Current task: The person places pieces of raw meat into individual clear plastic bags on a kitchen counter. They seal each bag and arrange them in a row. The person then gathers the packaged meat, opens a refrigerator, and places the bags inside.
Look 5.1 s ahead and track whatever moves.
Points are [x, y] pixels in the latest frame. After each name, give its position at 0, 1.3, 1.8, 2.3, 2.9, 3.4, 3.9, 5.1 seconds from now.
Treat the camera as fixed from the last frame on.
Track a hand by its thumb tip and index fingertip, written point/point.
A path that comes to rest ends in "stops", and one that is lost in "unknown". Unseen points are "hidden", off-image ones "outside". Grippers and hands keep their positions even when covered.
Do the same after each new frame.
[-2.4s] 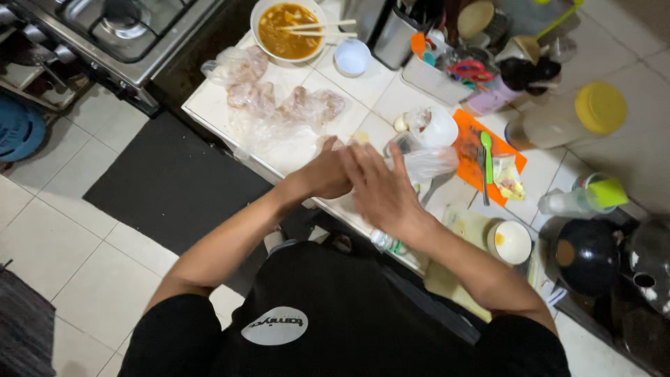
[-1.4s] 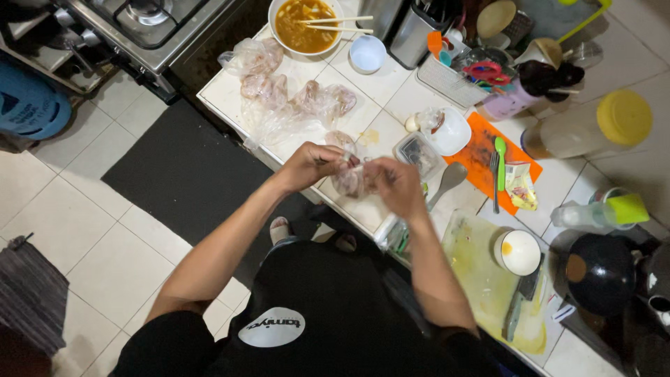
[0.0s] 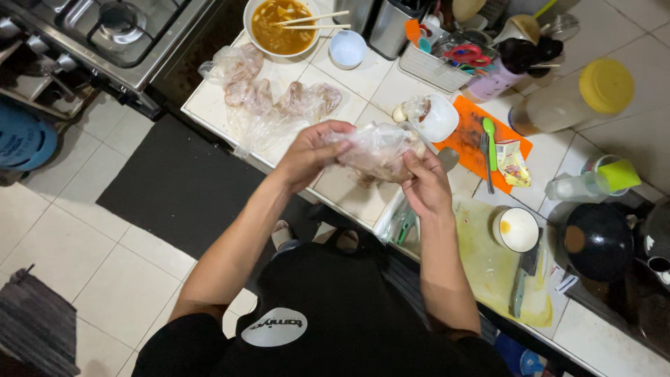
clear plastic bag of raw meat: [379, 152] [364, 146] [335, 143] [297, 128] [338, 134] [398, 145] [365, 164] [302, 156]
left hand: [347, 144]/[354, 130] [345, 128]/[348, 112] [316, 115]/[317, 102] [340, 139]/[348, 94] [354, 150]/[365, 155] [395, 178]/[396, 181] [371, 177]/[382, 182] [319, 166]/[324, 163]
right hand: [410, 154]/[402, 139] [407, 159]/[408, 151] [393, 152]/[393, 142] [342, 138]/[335, 126] [362, 131]/[355, 125] [468, 91]/[460, 94] [392, 196]/[386, 174] [349, 134]/[346, 143]

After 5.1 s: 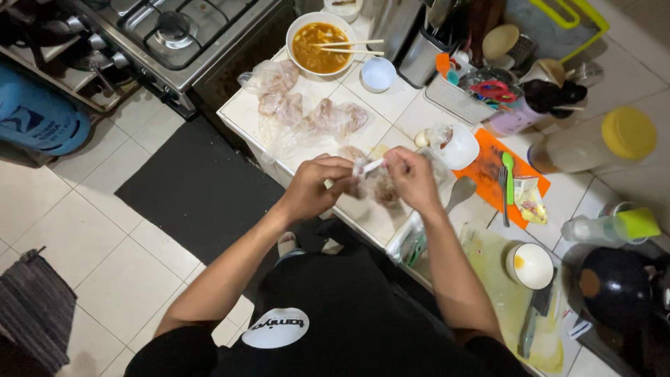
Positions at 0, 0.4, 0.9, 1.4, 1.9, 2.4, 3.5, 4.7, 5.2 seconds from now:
clear plastic bag of raw meat: [373, 178] [356, 141] [355, 180] [363, 159] [404, 140] stops
clear plastic bag of raw meat: [350, 117] [350, 117] [350, 117] [350, 117] [354, 97] [394, 116] [435, 222] [392, 170] [395, 166]
left hand: [353, 185]/[359, 182] [346, 187]/[365, 183] [342, 215]/[358, 216] [351, 185]/[367, 173] [326, 186]/[332, 178] [374, 162]/[362, 113] [415, 227]/[422, 224] [366, 195]/[376, 186] [359, 189]/[386, 179]
right hand: [383, 157]/[379, 166] [364, 167]/[366, 151] [365, 210]/[359, 195] [365, 184]/[371, 168] [343, 121]/[356, 113] [398, 88]/[397, 91] [422, 198]/[422, 188] [383, 178]/[377, 166] [374, 187]/[381, 158]

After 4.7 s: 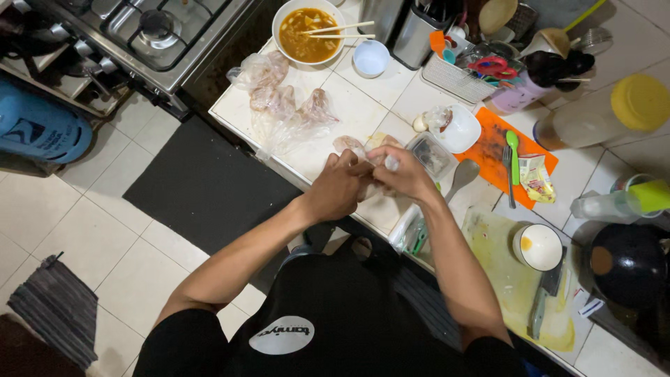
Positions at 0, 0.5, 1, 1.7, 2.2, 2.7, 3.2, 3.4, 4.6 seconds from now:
clear plastic bag of raw meat: [375, 176] [376, 175] [364, 150] [368, 125] stops
clear plastic bag of raw meat: [315, 107] [315, 107] [315, 107] [308, 99] [331, 121] [437, 127] [367, 198] [319, 191] [357, 160]
left hand: [358, 192]/[368, 181] [349, 187]/[376, 174] [351, 161]/[366, 151] [280, 184]/[286, 174] [352, 148]/[345, 117] [366, 167]/[377, 171] [373, 197]/[381, 194] [360, 145]/[369, 137] [338, 189]/[344, 181]
right hand: [375, 172]/[368, 159] [365, 182]/[370, 152] [364, 166]/[357, 158] [319, 117]/[310, 96] [362, 109]/[350, 111] [374, 167]/[361, 125] [385, 157]/[386, 143] [332, 172]/[321, 170] [354, 170]/[344, 154]

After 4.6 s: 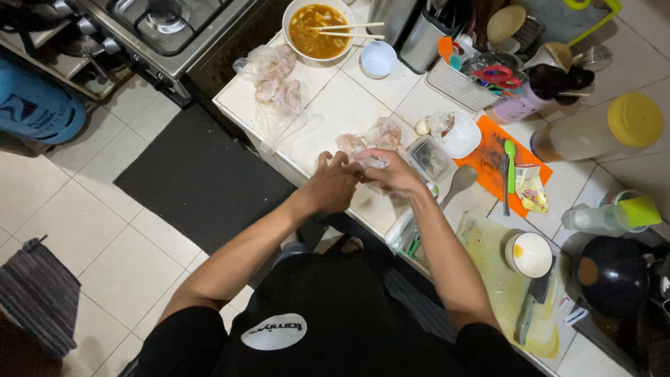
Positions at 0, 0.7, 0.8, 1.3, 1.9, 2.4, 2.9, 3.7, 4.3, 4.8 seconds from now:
clear plastic bag of raw meat: [368, 164] [359, 166] [355, 173] [356, 168] [371, 150] hidden hidden hidden hidden hidden
clear plastic bag of raw meat: [278, 94] [278, 94] [278, 94] [278, 94] [278, 94] [309, 135] [363, 159] [361, 175] [340, 185] [337, 160]
left hand: [347, 193]/[354, 184] [350, 190]/[356, 185] [345, 192]/[351, 190] [347, 176]/[357, 168] [267, 178]/[263, 163] [330, 147]/[325, 126] [339, 161]/[340, 165] [363, 172]/[362, 170] [356, 178]/[360, 172] [336, 184]/[346, 179]
right hand: [364, 174]/[355, 158] [356, 164]/[347, 161] [355, 170]/[345, 160] [337, 174]/[341, 153] [315, 147]/[304, 117] [324, 115]/[312, 114] [392, 130]/[405, 104] [330, 190]/[327, 182] [371, 158]/[367, 164] [349, 164]/[351, 154]

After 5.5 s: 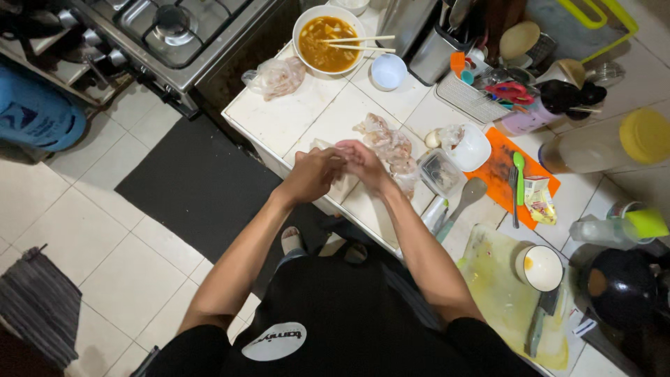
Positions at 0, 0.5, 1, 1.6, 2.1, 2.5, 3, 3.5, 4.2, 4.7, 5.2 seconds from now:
clear plastic bag of raw meat: [341, 173] [358, 165] [381, 183] stops
clear plastic bag of raw meat: [278, 78] [278, 78] [319, 126] [404, 141] [440, 210] [489, 227] [398, 204] [386, 177] [351, 202] [398, 154] [431, 175]
left hand: [332, 176]/[347, 171] [355, 177]/[367, 165] [309, 178]/[310, 168] [392, 189]/[400, 191] [396, 201]/[400, 203] [444, 192]/[447, 198] [387, 177]/[393, 171] [350, 188]/[363, 192] [344, 207]/[354, 203] [384, 147]/[402, 138] [447, 193]/[456, 191]
right hand: [339, 164]/[336, 147] [359, 185]/[362, 156] [331, 140]/[326, 127] [410, 137]/[405, 132] [421, 212]/[418, 201] [412, 178]/[419, 169] [393, 186]/[385, 196] [379, 165]/[378, 162] [354, 190]/[345, 181] [391, 186]/[406, 168] [588, 297]/[586, 293]

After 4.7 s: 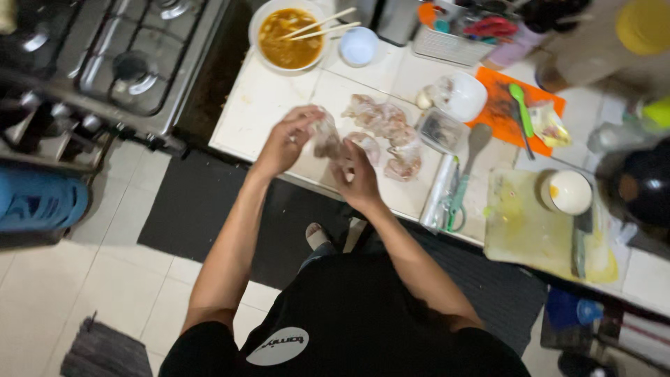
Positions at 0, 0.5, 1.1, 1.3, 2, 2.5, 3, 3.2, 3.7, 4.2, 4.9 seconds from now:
clear plastic bag of raw meat: [258, 193] [258, 193] [258, 193] [258, 193] [258, 193] [258, 193] [258, 193] [258, 193] [258, 193] [285, 79] [179, 40]
clear plastic bag of raw meat: [326, 136] [354, 146] hidden hidden hidden hidden [259, 138] [259, 138] [259, 138] [303, 110] [288, 133]
clear plastic bag of raw meat: [403, 164] [403, 164] [403, 164] [403, 164] [403, 164] [403, 164] [403, 164] [403, 164] [403, 164] [357, 118] [322, 146]
chrome sink faucet: hidden hidden [659, 117] [642, 136] [664, 120] [652, 129] outside hidden hidden hidden hidden
left hand: [310, 133]/[323, 119] [391, 158]/[400, 152] [478, 226]/[487, 222] [516, 222]/[521, 220] [558, 169]/[561, 167] [578, 177]/[588, 163] [406, 221]/[406, 206] [316, 239]/[313, 222] [319, 175]/[311, 164] [309, 122]/[296, 103] [276, 139]/[277, 122]
right hand: [335, 168]/[344, 145] [561, 215]/[559, 210] [658, 137]/[660, 128] outside [580, 152]/[570, 159] [640, 129]/[638, 132] outside [624, 212]/[630, 206] [357, 145]/[354, 136] [346, 132]/[368, 113] [330, 150]/[336, 145]

